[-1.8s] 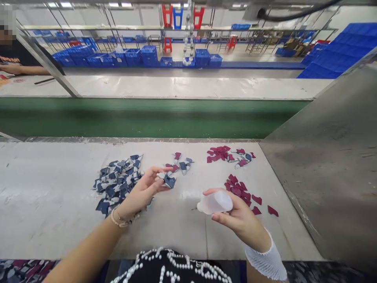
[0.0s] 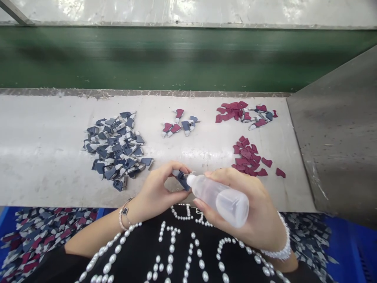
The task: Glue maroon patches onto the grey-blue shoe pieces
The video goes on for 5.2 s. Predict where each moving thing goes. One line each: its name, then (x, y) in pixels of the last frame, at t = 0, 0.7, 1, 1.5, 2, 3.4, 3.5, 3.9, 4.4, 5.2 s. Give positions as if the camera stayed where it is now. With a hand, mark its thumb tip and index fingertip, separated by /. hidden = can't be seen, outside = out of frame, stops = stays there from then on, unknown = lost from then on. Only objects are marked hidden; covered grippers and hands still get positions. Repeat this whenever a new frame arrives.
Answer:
translucent glue bottle: (219, 199) (220, 199) (219, 203) (220, 210) (223, 213) (220, 215) (225, 208) (228, 210) (234, 176) (203, 150)
grey-blue shoe piece: (183, 179) (182, 178) (182, 178) (184, 178) (186, 181) (184, 179) (185, 180) (185, 181) (181, 177) (179, 172)
left hand: (189, 190)/(188, 174) (187, 189)/(189, 174) (187, 189)/(190, 174) (186, 189)/(189, 173) (187, 191)/(191, 177) (184, 187)/(187, 175) (184, 189)/(188, 176) (187, 190)/(188, 177) (188, 188)/(183, 173) (182, 179)/(177, 171)
right hand: (195, 202)/(206, 194) (196, 202)/(204, 190) (195, 206)/(203, 194) (195, 209)/(213, 206) (198, 214)/(206, 204) (199, 212)/(208, 208) (202, 205)/(209, 201) (203, 207)/(212, 200) (221, 185)/(223, 165) (227, 174)/(222, 168)

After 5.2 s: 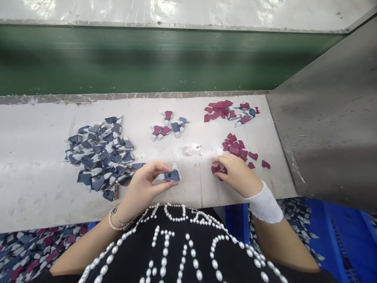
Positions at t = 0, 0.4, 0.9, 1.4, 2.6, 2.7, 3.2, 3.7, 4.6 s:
grey-blue shoe piece: (172, 175) (176, 175) (177, 169) (178, 172) (180, 184) (179, 183) (180, 186) (182, 192) (181, 181)
maroon patch: (216, 169) (215, 165) (188, 171) (182, 176) (182, 189) (181, 187) (181, 191) (183, 200) (179, 187)
left hand: (175, 182)/(170, 174) (181, 183)/(176, 175) (182, 174)/(176, 169) (179, 177)/(175, 173) (184, 195)/(181, 187) (184, 195)/(181, 186) (185, 198)/(181, 190) (187, 207)/(182, 197) (180, 188)/(180, 180)
right hand: (219, 171)/(214, 166) (208, 166)/(211, 166) (195, 179)/(186, 179) (186, 178)/(184, 176) (184, 181)/(184, 189) (184, 180)/(184, 189) (185, 183)/(194, 196) (190, 194)/(190, 200) (190, 189)/(179, 177)

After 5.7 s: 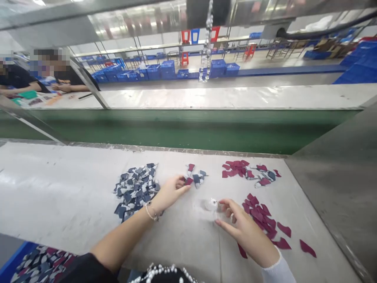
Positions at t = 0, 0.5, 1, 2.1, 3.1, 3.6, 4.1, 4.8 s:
translucent glue bottle: (211, 205) (217, 204) (237, 231) (232, 221) (226, 234) (220, 236) (219, 241) (221, 245)
grey-blue shoe piece: (187, 181) (189, 191) stops
grey-blue shoe piece: hidden (157, 190) (172, 188) (183, 224) (188, 213) (192, 220) stops
maroon patch: (189, 181) (190, 191) stops
left hand: (187, 186)/(184, 179) (157, 194)/(161, 189) (173, 184)/(178, 178) (192, 233)/(190, 220) (197, 225)/(191, 201) (200, 238)/(195, 218) (200, 239)/(195, 219) (198, 242)/(196, 220)
right hand: (217, 217)/(216, 205) (215, 204)/(210, 191) (238, 242)/(221, 217) (227, 226)/(223, 212) (213, 239)/(219, 226) (201, 239)/(208, 226) (200, 240)/(208, 233) (201, 246)/(206, 232)

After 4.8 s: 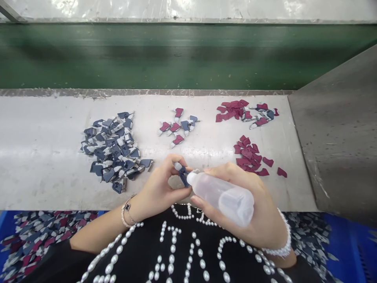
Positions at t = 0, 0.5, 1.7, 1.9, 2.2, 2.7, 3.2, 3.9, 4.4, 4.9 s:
translucent glue bottle: (222, 197) (224, 204) (225, 213) (225, 209) (220, 216) (232, 210) (259, 203) (206, 153) stops
maroon patch: (228, 183) (228, 183) (228, 183) (228, 183) (228, 183) (228, 183) (228, 183) (228, 183) (226, 178) (201, 184)
left hand: (189, 188)/(186, 170) (188, 187)/(187, 169) (188, 186)/(185, 170) (189, 183)/(183, 167) (189, 181)/(182, 166) (191, 184)/(184, 170) (194, 189)/(181, 173) (183, 181)/(179, 172) (188, 186)/(183, 176) (190, 179)/(185, 172)
right hand: (194, 200)/(201, 185) (196, 203)/(208, 194) (198, 211)/(207, 203) (200, 207)/(210, 200) (197, 210)/(204, 202) (205, 205)/(217, 201) (222, 203)/(230, 179) (218, 170)/(217, 157) (229, 179)/(221, 180) (207, 186)/(201, 181)

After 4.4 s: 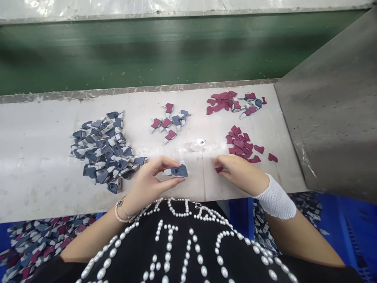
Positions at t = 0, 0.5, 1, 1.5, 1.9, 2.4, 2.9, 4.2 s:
grey-blue shoe piece: (178, 171) (180, 165) (181, 167) (179, 168) (179, 171) (182, 175) (185, 172) (180, 181)
maroon patch: (219, 168) (193, 174) (186, 170) (181, 171) (180, 174) (182, 180) (182, 178) hidden
left hand: (182, 179)/(176, 169) (183, 172)/(177, 165) (186, 177)/(178, 168) (182, 178)/(176, 171) (184, 180)/(178, 172) (185, 185)/(180, 179) (182, 183)/(178, 173) (187, 187)/(175, 188)
right hand: (223, 169)/(215, 171) (199, 176)/(193, 172) (187, 171)/(192, 169) (182, 173)/(188, 164) (181, 173)/(187, 170) (183, 172)/(188, 179) (187, 179)/(179, 173) (189, 185)/(173, 179)

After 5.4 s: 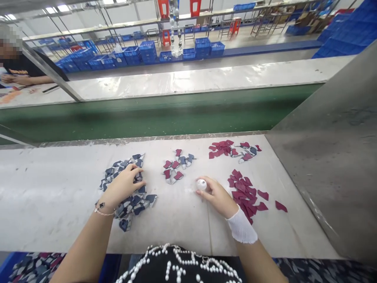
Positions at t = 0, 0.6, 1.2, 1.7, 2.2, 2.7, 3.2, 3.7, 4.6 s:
translucent glue bottle: (201, 186) (211, 193) (206, 197) (208, 209) (212, 212) (212, 214) (211, 218) (211, 214) (211, 215)
grey-blue shoe piece: (138, 177) (135, 175) (170, 195) (181, 195) (185, 201) (185, 200) (186, 200) (185, 202) (185, 204)
left hand: (147, 179)/(146, 172) (142, 175)/(138, 170) (176, 204)/(176, 186) (188, 204)/(183, 190) (190, 210)/(189, 195) (189, 209)/(189, 195) (188, 210)/(188, 196) (188, 211)/(189, 197) (187, 214)/(189, 199)
right hand: (197, 190)/(196, 182) (208, 207)/(201, 184) (194, 206)/(192, 188) (189, 209)/(198, 201) (192, 212)/(200, 204) (191, 212)/(200, 205) (189, 219)/(198, 208) stops

